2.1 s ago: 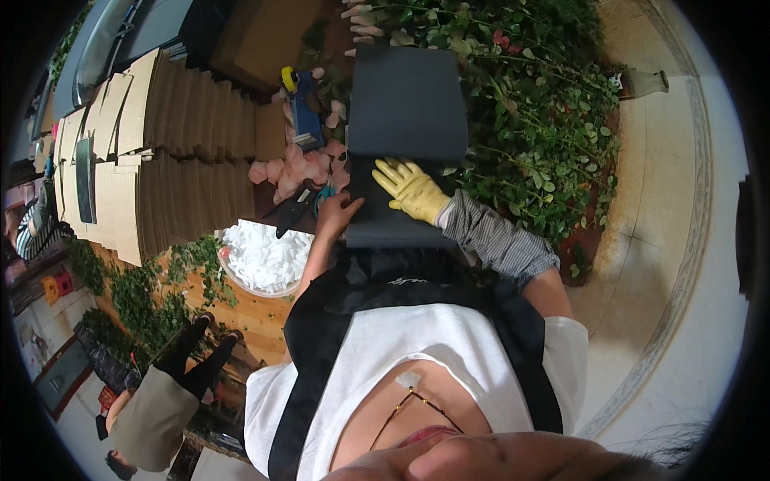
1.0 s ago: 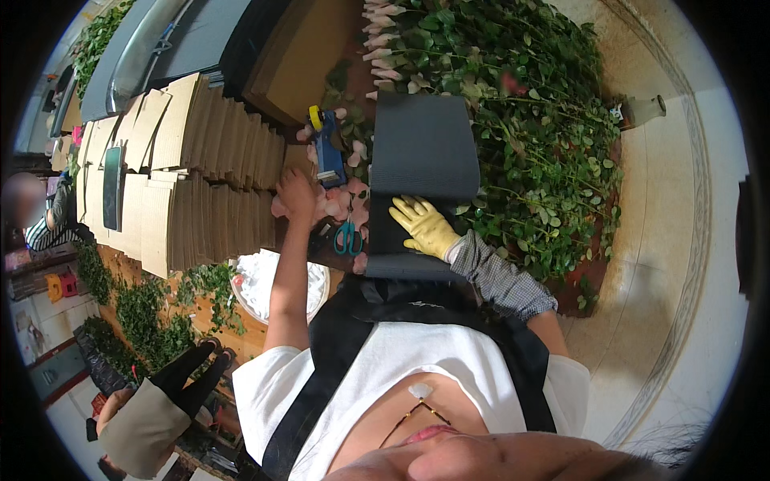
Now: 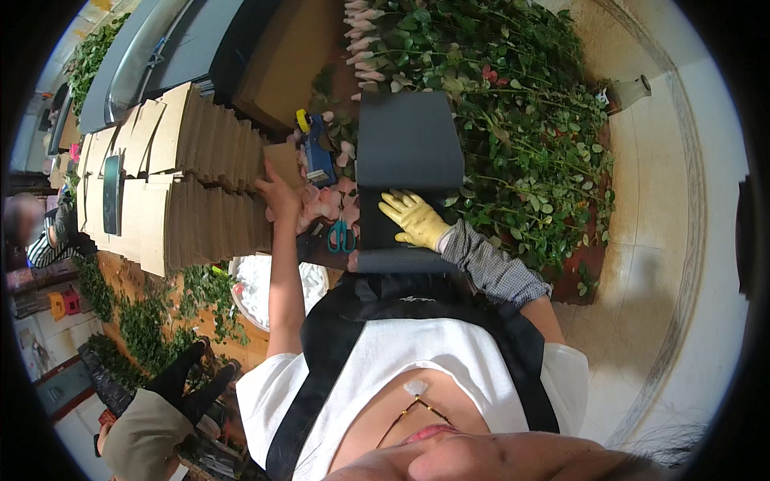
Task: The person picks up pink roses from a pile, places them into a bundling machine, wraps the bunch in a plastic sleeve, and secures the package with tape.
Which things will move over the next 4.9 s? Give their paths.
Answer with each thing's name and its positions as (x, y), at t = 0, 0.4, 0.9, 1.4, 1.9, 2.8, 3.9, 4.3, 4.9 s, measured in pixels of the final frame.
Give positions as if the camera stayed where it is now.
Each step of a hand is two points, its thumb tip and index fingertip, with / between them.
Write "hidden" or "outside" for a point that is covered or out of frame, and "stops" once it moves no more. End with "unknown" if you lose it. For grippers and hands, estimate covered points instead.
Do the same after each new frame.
small brown cardboard piece: (283, 167) (324, 245) (384, 220) (377, 215) (374, 216) (373, 221) (379, 205) stops
pair of pink long-stemmed roses: hidden hidden hidden hidden hidden (490, 73) (463, 231) (457, 227) (446, 245)
left hand: (294, 185)/(264, 164) (315, 239)/(324, 236) (385, 219)/(368, 217) (382, 230)/(374, 221) (383, 240)/(376, 228) (379, 249)/(375, 230) (380, 239)/(388, 220) (380, 230)/(380, 216) (370, 228)/(377, 217)
right hand: (398, 238)/(382, 203) (399, 236)/(382, 204) (397, 220)/(394, 198) (387, 216)/(387, 207) (473, 198)/(481, 168) (513, 91)/(506, 80) (490, 237)/(489, 228) (486, 228)/(489, 218) (458, 248)/(460, 245)

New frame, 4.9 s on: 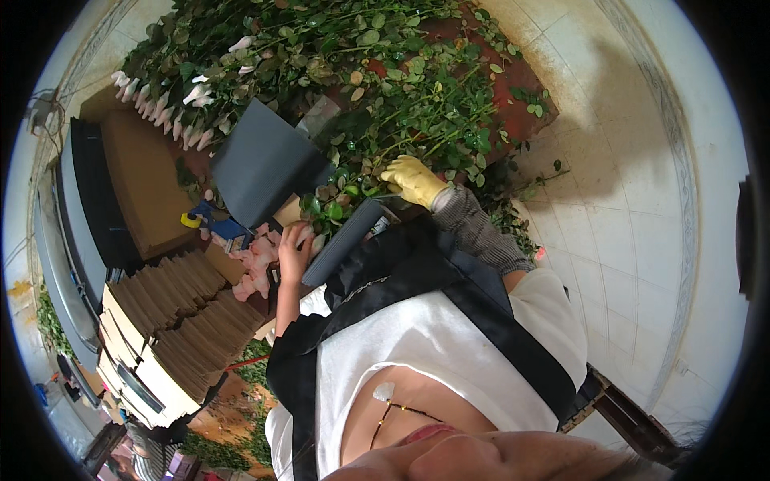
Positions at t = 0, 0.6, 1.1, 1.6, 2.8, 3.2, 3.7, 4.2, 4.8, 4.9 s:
pink long-stemmed rose: hidden hidden (276, 62) (279, 60) (369, 171) (360, 171) stops
pink long-stemmed rose: hidden hidden hidden hidden (334, 43) (334, 43) (334, 43) (338, 46) (335, 24) (331, 20)
left hand: (309, 236)/(305, 224) (321, 243)/(309, 218) (327, 245)/(312, 221) (328, 243)/(312, 218) (317, 232)/(307, 219) (320, 239)/(307, 230) (321, 236)/(308, 230) (320, 241)/(308, 231) (321, 233)/(309, 225) (322, 233)/(309, 225)
right hand: (388, 183)/(386, 180) (402, 167)/(394, 149) (289, 31)/(279, 14) (296, 37)/(292, 25) (390, 167)/(387, 162) (329, 35)/(323, 28) (338, 65)/(333, 56) (335, 41)/(340, 37) (385, 3)/outside outside

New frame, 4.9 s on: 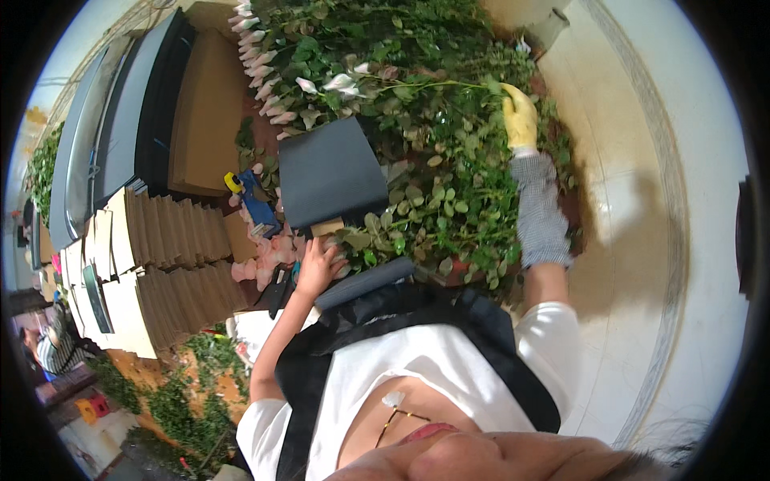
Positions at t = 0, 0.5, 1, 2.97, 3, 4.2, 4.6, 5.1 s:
pink long-stemmed rose: (448, 84) (419, 176) (416, 217) (419, 237) (419, 237) hidden hidden hidden
pink long-stemmed rose: hidden hidden hidden (429, 123) (429, 123) (389, 212) (394, 218) (380, 214)
left hand: (342, 261)/(336, 249) (343, 262)/(335, 247) (342, 257)/(332, 231) (344, 263)/(330, 239) (344, 263)/(331, 239) (341, 254)/(327, 237) (342, 253)/(344, 234) (308, 263)/(308, 255)
right hand: (505, 98)/(505, 84) (507, 158)/(495, 140) (479, 217)/(481, 203) (436, 124)/(439, 108) (441, 121)/(444, 105) (410, 211)/(405, 203) (408, 215)/(407, 201) (332, 277)/(308, 257)

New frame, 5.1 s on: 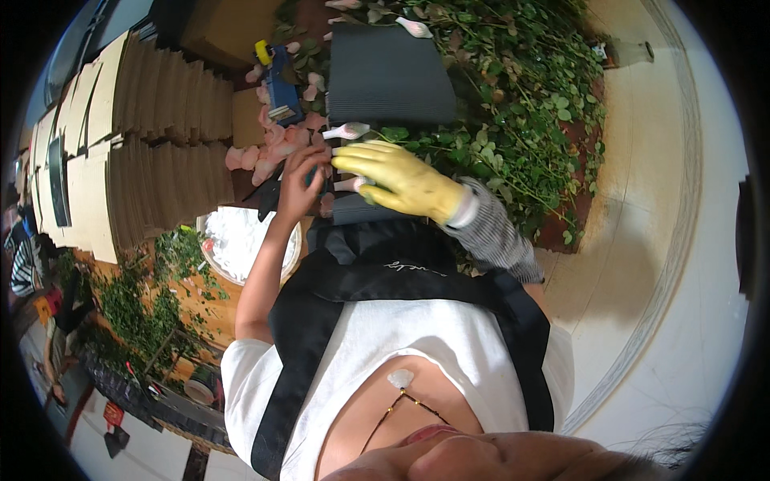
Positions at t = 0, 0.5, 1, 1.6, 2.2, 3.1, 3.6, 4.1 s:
pair of pink long-stemmed roses: (421, 192) (422, 174) stops
bunch of white foam bud nets: (346, 162) (349, 164) (347, 158) (345, 140) (348, 133) (245, 229) hidden hidden
left hand: (323, 167)/(325, 159) (356, 185)/(344, 189) (359, 171)/(343, 171) (354, 146)/(341, 147) (357, 134)/(350, 131) (247, 231)/(239, 232) (342, 167)/(340, 166) (343, 175)/(345, 176)
right hand: (361, 192)/(341, 162) (381, 190)/(387, 188) (383, 173)/(394, 169) (388, 154)/(391, 152) (387, 146)/(399, 145) (392, 143)/(395, 131) (369, 165)/(389, 166) (374, 174)/(384, 176)

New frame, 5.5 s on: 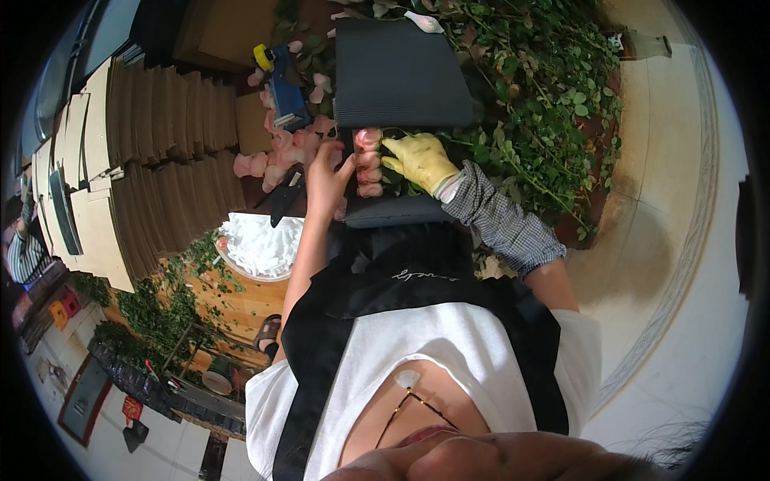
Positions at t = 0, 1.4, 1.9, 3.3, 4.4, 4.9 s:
dark gray corrugated wrapping sheet: (399, 117) (399, 117) (399, 117) (394, 136) (404, 182) (404, 185)
small brown cardboard piece: (253, 123) (253, 123) (253, 123) (253, 123) (243, 136) (374, 156)
left hand: (358, 156)/(348, 148) (382, 178)/(374, 178) (407, 181)/(396, 179) (394, 181)/(377, 171) (247, 155)/(251, 146) (365, 159)/(350, 161)
right hand: (386, 160)/(392, 148) (378, 156)/(378, 136) (386, 148)/(382, 133) (487, 131)/(454, 106) (392, 172)/(376, 139) (390, 151)/(395, 134)

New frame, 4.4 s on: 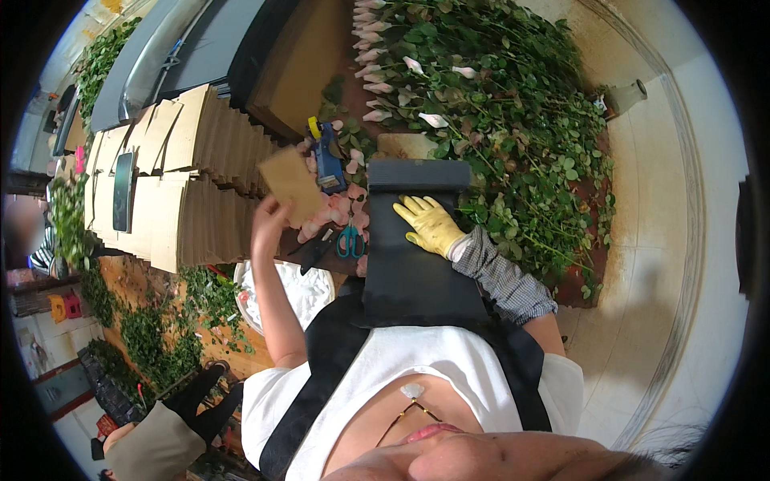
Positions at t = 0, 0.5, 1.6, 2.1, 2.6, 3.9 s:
dark gray corrugated wrapping sheet: (419, 243) (418, 244) (429, 211) stops
small brown cardboard piece: (291, 186) (395, 218) (396, 217) (404, 214) (408, 208) (408, 208)
pink long-stemmed rose: (505, 150) (505, 150) (505, 150) (494, 156) (480, 241) (463, 250)
pink long-stemmed rose: (479, 103) (479, 103) (479, 103) (479, 103) (479, 103) (486, 166)
left hand: (291, 204)/(294, 199) (387, 224)/(374, 226) (391, 244)/(381, 238) (395, 242)/(390, 236) (384, 206)/(390, 208) (394, 238)/(395, 229)
right hand: (409, 235)/(397, 206) (408, 215)/(412, 201) (424, 213)/(414, 185) (495, 165)/(496, 162) (487, 248)/(481, 235) (526, 191)/(521, 178)

